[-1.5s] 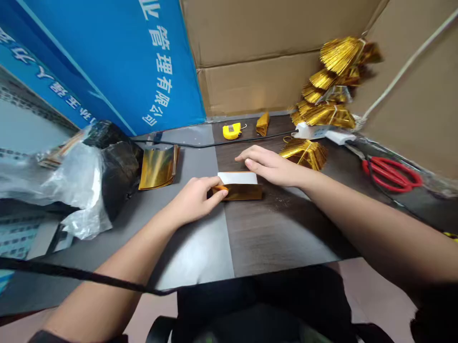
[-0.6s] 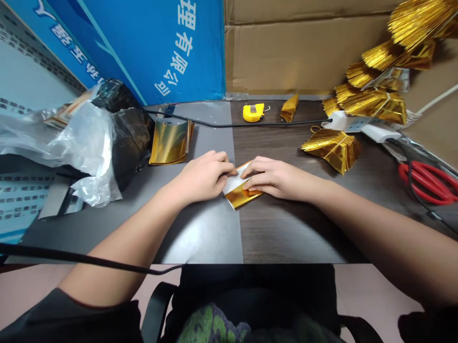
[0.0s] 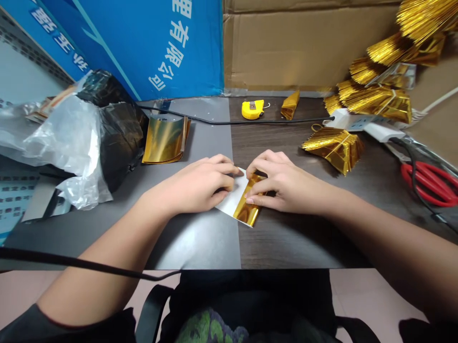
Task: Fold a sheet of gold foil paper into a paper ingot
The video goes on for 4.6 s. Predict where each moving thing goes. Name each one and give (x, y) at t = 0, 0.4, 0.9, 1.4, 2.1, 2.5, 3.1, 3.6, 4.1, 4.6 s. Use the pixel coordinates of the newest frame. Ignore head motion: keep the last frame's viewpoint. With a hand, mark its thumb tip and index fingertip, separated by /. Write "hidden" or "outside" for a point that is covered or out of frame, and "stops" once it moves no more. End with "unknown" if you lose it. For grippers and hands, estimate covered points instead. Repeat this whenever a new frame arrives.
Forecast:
gold foil sheet with white backing: (240, 198) (248, 199) (250, 197) (251, 197) (251, 197) (251, 197) stops
left hand: (229, 189)/(228, 198) (235, 195)/(235, 194) (236, 195)/(234, 189) (236, 196)/(237, 190) (244, 196)/(236, 191) (240, 195)/(235, 191) (229, 210)/(239, 194) (242, 203)/(241, 199) (241, 205)/(246, 199) (239, 206)/(237, 207)
right hand: (248, 202)/(249, 201) (251, 204)/(249, 205) (252, 204)/(248, 200) (251, 205)/(244, 199) (251, 205)/(248, 201) (251, 205)/(248, 200) (249, 206)/(247, 201) (250, 207)/(250, 191) (249, 209)/(245, 183) (237, 237)/(232, 169)

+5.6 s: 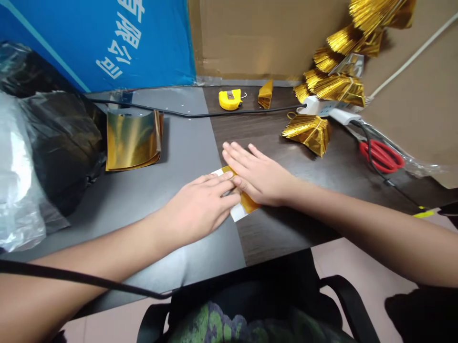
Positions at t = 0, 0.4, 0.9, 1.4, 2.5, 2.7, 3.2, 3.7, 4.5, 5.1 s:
gold foil sheet with white backing: (237, 192) (241, 189) (239, 190) (237, 192) (240, 198) (245, 199) (239, 186) (242, 185) (243, 187) (244, 192)
left hand: (233, 203)/(236, 198) (231, 204)/(238, 198) (232, 203)/(240, 196) (234, 207)/(240, 199) (234, 223)/(236, 215) (235, 213)/(229, 208) (227, 193)/(224, 179) (226, 198)/(221, 196) (229, 206)/(227, 198) (222, 230)/(235, 206)
right hand: (230, 180)/(220, 155) (238, 162)/(230, 138) (294, 233)/(266, 208) (244, 192)/(226, 169) (259, 219)/(241, 193) (256, 231)/(241, 206) (238, 203)/(232, 187) (236, 202)/(245, 182) (251, 204)/(234, 195) (246, 221)/(238, 199)

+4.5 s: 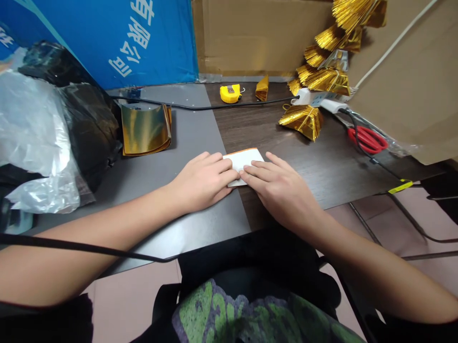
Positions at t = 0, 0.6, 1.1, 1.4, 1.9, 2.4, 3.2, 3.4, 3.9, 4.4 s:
left hand: (233, 184)/(231, 178) (228, 203)/(238, 184) (232, 209)/(237, 189) (230, 208)/(236, 186) (229, 208)/(233, 190) (231, 205)/(234, 190) (230, 204)/(233, 189) (230, 205)/(233, 189) (232, 206)/(236, 193) (233, 204)/(233, 197)
right hand: (253, 179)/(237, 175) (249, 195)/(241, 178) (243, 204)/(236, 181) (246, 209)/(237, 183) (247, 211)/(236, 186) (248, 211)/(235, 189) (248, 210)/(235, 189) (249, 210)/(234, 188) (246, 209)/(238, 185) (246, 209)/(238, 184)

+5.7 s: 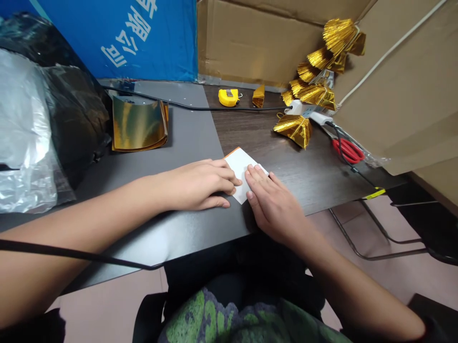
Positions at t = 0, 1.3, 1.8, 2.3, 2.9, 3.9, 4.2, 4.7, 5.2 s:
gold foil sheet with white backing: (243, 174) (242, 183) (238, 198) (237, 205) (237, 205) (259, 195) (255, 194) (250, 197) (249, 196)
left hand: (231, 206)/(231, 199) (232, 204)/(235, 187) (239, 246)/(240, 206) (240, 234)/(242, 211) (243, 233)/(242, 213) (252, 196)/(264, 188) (263, 207)/(271, 197) (252, 223)/(256, 208) (249, 223)/(256, 206)
right hand: (251, 191)/(245, 171) (253, 191)/(236, 172) (261, 205)/(240, 197) (259, 210)/(236, 194) (253, 215)/(230, 188) (259, 206)/(249, 203) (261, 202)/(250, 201) (262, 200)/(243, 185) (261, 198)/(244, 194)

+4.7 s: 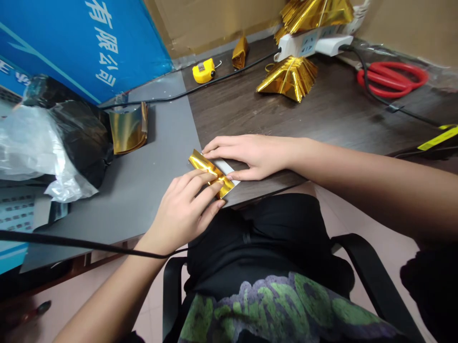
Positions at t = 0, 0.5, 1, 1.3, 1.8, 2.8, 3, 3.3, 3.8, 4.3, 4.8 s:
left hand: (219, 200)/(222, 186) (218, 200)/(225, 184) (221, 206)/(225, 183) (223, 209)/(225, 183) (222, 210)/(225, 183) (223, 209)/(224, 185) (224, 208)/(225, 187) (223, 209)/(225, 186) (216, 213)/(219, 194) (201, 192)/(199, 172) (223, 223)/(222, 199)
right hand: (227, 176)/(204, 165) (226, 175)/(209, 173) (226, 176)/(211, 175) (227, 175)/(210, 175) (225, 177)/(209, 177) (226, 178)/(207, 174) (226, 177)/(210, 176) (225, 181)/(211, 176) (217, 188)/(209, 178) (219, 187)/(211, 179) (218, 187)/(212, 180)

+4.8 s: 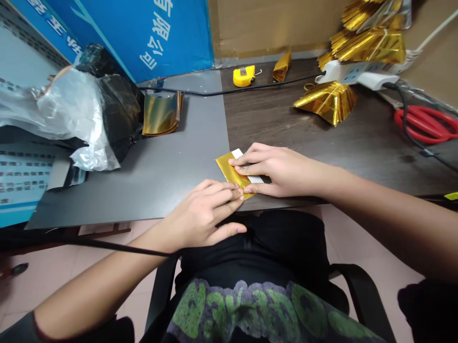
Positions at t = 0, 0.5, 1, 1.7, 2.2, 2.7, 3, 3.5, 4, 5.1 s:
gold foil sheet with white backing: (240, 174) (241, 175) (239, 179) (241, 178) (235, 180) (228, 167) (228, 154) (229, 153) (227, 152) (225, 154)
left hand: (245, 224)/(247, 200) (231, 200)/(237, 173) (224, 195)/(227, 179) (235, 179)/(227, 155) (210, 180)/(218, 176) (213, 162)/(201, 159) (214, 147)/(211, 141) (218, 137)/(212, 140) (215, 134)/(211, 140) (216, 143)/(210, 145)
right hand: (244, 188)/(236, 180) (244, 188)/(235, 180) (244, 192)/(233, 182) (244, 190)/(232, 179) (240, 182)/(233, 177) (228, 169)/(243, 167) (229, 155)/(236, 149) (227, 149)/(229, 151) (227, 148)/(222, 152) (228, 152)/(222, 158)

